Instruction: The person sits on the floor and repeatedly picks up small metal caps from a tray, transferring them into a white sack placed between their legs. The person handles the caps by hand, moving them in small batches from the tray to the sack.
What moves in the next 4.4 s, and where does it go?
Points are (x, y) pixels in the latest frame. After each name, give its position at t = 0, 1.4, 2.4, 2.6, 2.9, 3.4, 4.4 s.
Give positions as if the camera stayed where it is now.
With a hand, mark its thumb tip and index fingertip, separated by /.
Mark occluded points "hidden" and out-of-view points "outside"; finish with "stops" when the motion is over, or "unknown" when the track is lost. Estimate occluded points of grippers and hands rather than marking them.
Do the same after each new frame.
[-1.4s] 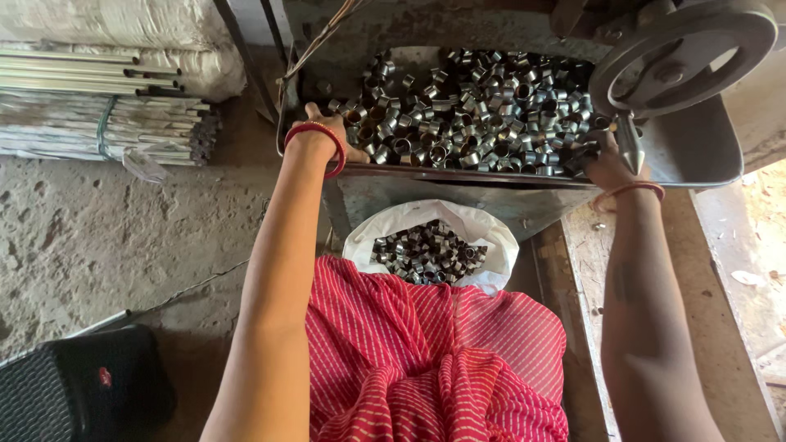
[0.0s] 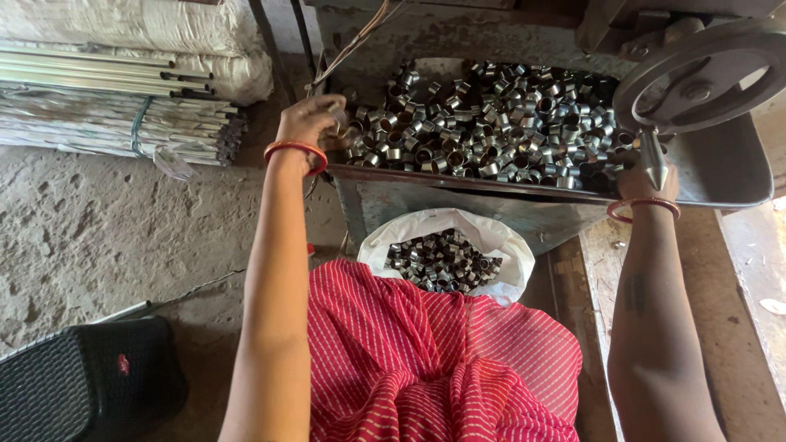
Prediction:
handful of metal caps: hidden (359, 138) (370, 146) (386, 153) (423, 198) (430, 261) hidden
handful of metal caps: hidden hidden (629, 136) (629, 138) (629, 136) (626, 134) (444, 266)
left hand: (335, 117)/(343, 97) (373, 165)/(346, 105) (345, 117)/(362, 113) (381, 151)/(382, 121) (409, 222)/(419, 169) (429, 264)/(434, 243) (427, 244)/(449, 244)
right hand: (629, 170)/(616, 152) (607, 162)/(614, 142) (590, 161)/(611, 139) (589, 163)/(610, 139) (594, 163)/(610, 138) (594, 163)/(608, 137) (471, 235)/(466, 223)

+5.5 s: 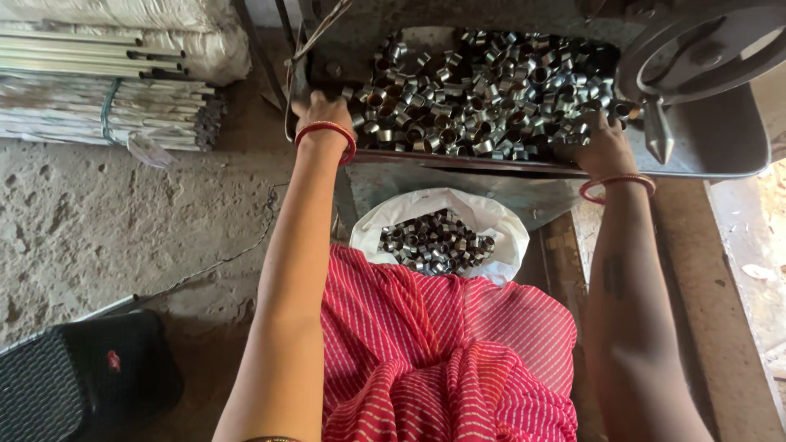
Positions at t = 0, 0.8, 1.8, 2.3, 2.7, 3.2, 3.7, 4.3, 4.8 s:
handful of metal caps: (340, 98) (398, 171) hidden hidden hidden hidden hidden hidden hidden
handful of metal caps: hidden hidden hidden (359, 93) (355, 99) (440, 215) (436, 233) hidden hidden
handful of metal caps: hidden hidden hidden (596, 133) (593, 134) (499, 202) (503, 215) (529, 237) (535, 266)
left hand: (348, 140)/(345, 100) (386, 165)/(399, 156) (403, 141)/(384, 100) (366, 134)/(367, 109) (348, 108)/(344, 79) (429, 200)/(438, 195) (443, 234)/(443, 219) (388, 132)/(379, 85) (368, 97)/(358, 76)
right hand: (557, 149)/(584, 111) (545, 198)/(535, 191) (614, 161)/(620, 157) (571, 142)/(581, 128) (575, 140)/(590, 126) (482, 207)/(485, 185) (478, 218)/(488, 194) (526, 238)/(527, 222) (538, 262)/(530, 249)

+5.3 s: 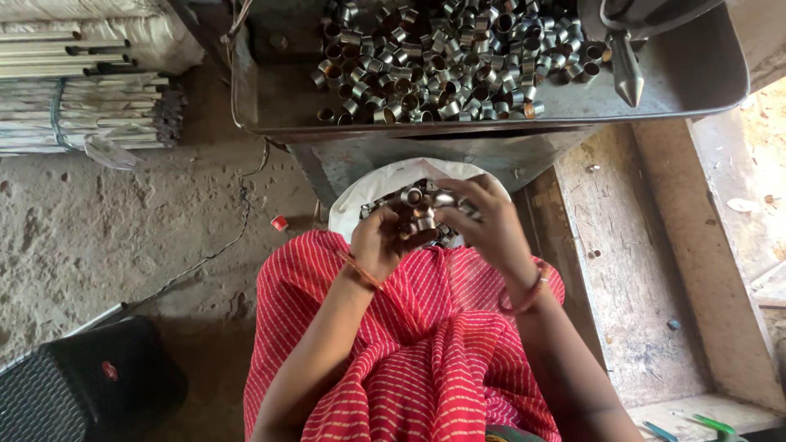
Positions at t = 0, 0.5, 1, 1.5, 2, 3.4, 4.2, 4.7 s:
handful of metal caps: hidden hidden hidden (319, 91) (410, 195) hidden hidden hidden
handful of metal caps: hidden hidden hidden (598, 70) (451, 213) hidden hidden hidden
handful of metal caps: hidden hidden hidden hidden hidden (365, 87) (305, 78) (383, 144)
left hand: (395, 210)/(415, 197) (407, 213)/(402, 214) (355, 117)/(327, 69) (322, 100)/(323, 93) (425, 192)/(416, 180) (399, 124)/(373, 86) (284, 67)/(296, 70) (368, 152)/(383, 117)
right hand: (439, 213)/(441, 184) (579, 121)/(591, 105) (593, 80)/(594, 51) (589, 66)/(598, 48) (464, 192)/(443, 199) (500, 104)/(541, 48) (496, 97)/(523, 63) (498, 91)/(514, 71)

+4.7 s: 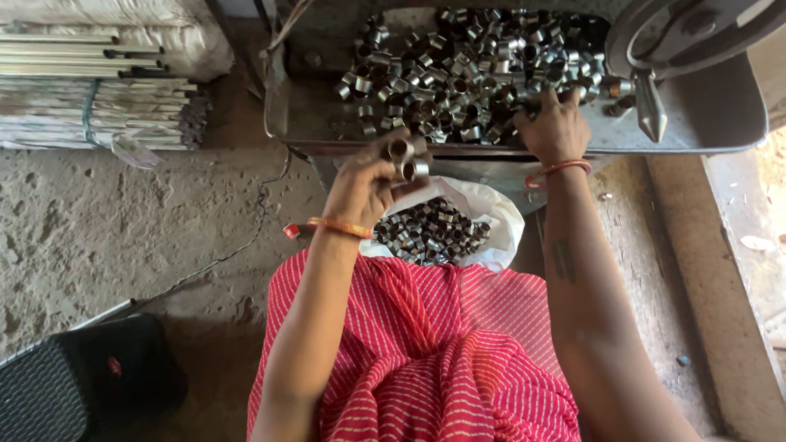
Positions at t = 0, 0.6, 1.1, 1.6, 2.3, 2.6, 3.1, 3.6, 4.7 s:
handful of metal caps: hidden hidden hidden (343, 82) (431, 232) (443, 243) (437, 252) (421, 253) hidden
handful of metal caps: hidden hidden hidden (559, 97) (498, 228) (460, 236) hidden hidden hidden
left hand: (391, 168)/(408, 136) (432, 183)/(429, 178) (368, 113)/(367, 81) (342, 75)/(335, 60) (438, 214)/(442, 207) (428, 216)/(444, 219) (423, 228)/(440, 232) (404, 212)/(412, 207) (374, 131)/(371, 106)
right hand: (518, 117)/(535, 98) (516, 117)/(532, 100) (517, 117)/(539, 104) (532, 100)/(549, 91) (525, 211)/(498, 208) (447, 241)/(446, 222) (452, 246)/(449, 234) (458, 283)/(451, 277) (483, 257)/(475, 256)

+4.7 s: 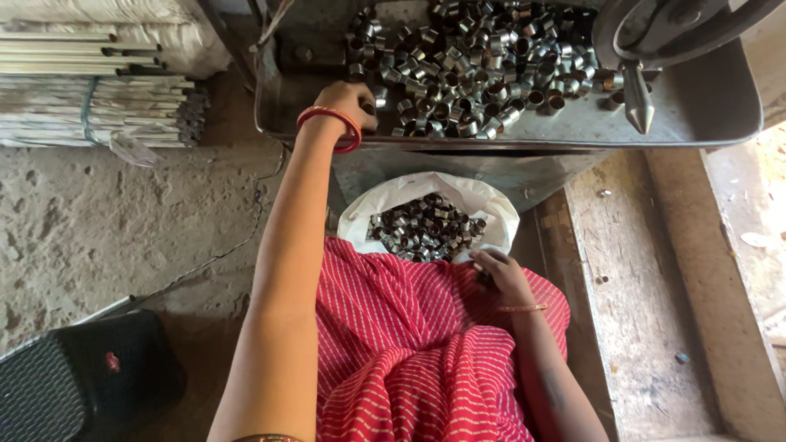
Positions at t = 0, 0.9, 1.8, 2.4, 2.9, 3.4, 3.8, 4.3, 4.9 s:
handful of metal caps: (372, 101) (457, 241) hidden hidden hidden hidden hidden hidden hidden
handful of metal caps: hidden hidden hidden (374, 85) (369, 93) (414, 196) (422, 224) hidden hidden
left hand: (371, 125)/(369, 100) (457, 207)/(468, 201) (381, 127)/(364, 96) (379, 135)/(381, 104) (372, 83)/(372, 73) (396, 171)/(420, 175) (418, 217)/(416, 191) (438, 166)/(434, 158) (399, 122)/(401, 90)
right hand: (480, 252)/(472, 251) (494, 228)/(453, 225) (588, 146)/(619, 131) (588, 110)/(611, 85) (624, 84)/(630, 75) (430, 197)/(430, 158) (541, 140)/(542, 123) (553, 104)/(587, 73) (555, 98)/(595, 70)

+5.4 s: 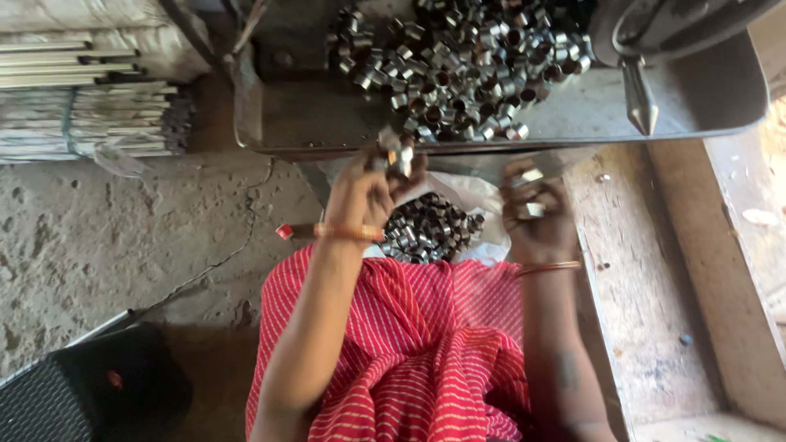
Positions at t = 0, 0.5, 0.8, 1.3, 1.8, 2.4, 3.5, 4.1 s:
handful of metal caps: (395, 157) (418, 226) (422, 223) hidden hidden hidden hidden hidden
handful of metal caps: (528, 194) (442, 225) (460, 223) (488, 239) (475, 241) (472, 242) stops
handful of metal caps: hidden hidden hidden hidden (382, 52) (342, 87) (338, 69) (419, 183)
left hand: (385, 189)/(395, 141) (406, 212)/(415, 211) (425, 227)/(426, 225) (432, 150)/(423, 147) (380, 92)/(403, 63) (354, 77)/(349, 66) (318, 52)/(323, 41) (399, 182)/(416, 161)
right hand: (551, 171)/(533, 161) (442, 240)/(433, 197) (456, 230)/(452, 201) (505, 225)/(484, 220) (485, 230)/(469, 228) (481, 232)/(465, 229) stops

